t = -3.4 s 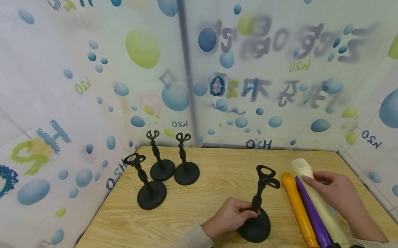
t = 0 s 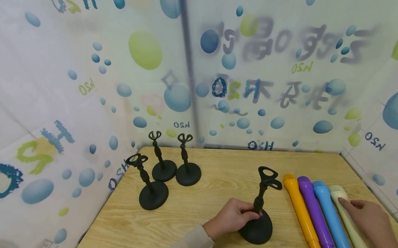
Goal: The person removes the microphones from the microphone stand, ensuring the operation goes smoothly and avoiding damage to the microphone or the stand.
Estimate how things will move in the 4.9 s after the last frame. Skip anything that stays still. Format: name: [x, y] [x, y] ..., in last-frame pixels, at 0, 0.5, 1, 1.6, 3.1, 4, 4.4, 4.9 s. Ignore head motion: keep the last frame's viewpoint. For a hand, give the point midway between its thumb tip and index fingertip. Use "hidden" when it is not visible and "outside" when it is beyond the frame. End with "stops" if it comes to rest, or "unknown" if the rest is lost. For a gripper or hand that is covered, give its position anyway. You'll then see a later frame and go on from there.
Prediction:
right hand: [347, 205] [361, 204] [346, 193] [314, 186] [258, 196] [244, 199] stops

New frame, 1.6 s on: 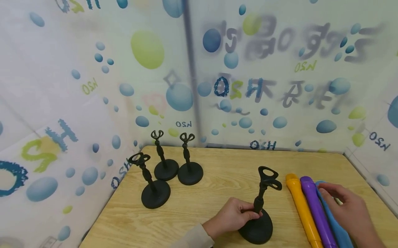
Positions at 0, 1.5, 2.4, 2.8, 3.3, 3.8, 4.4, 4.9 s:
right hand: [317, 186] [260, 196] [246, 198] stops

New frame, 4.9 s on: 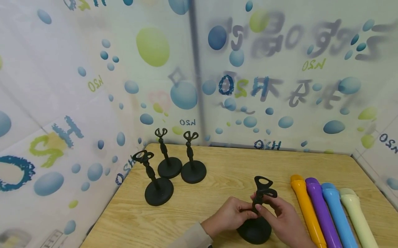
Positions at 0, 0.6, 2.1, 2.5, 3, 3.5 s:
black microphone stand: [256, 209] [256, 209] [227, 196] [212, 191] [194, 185] hidden
left hand: [258, 214] [257, 215] [228, 199] [213, 194] [195, 187] unknown
right hand: [250, 198] [251, 197] [237, 191] [225, 191] [219, 192] unknown

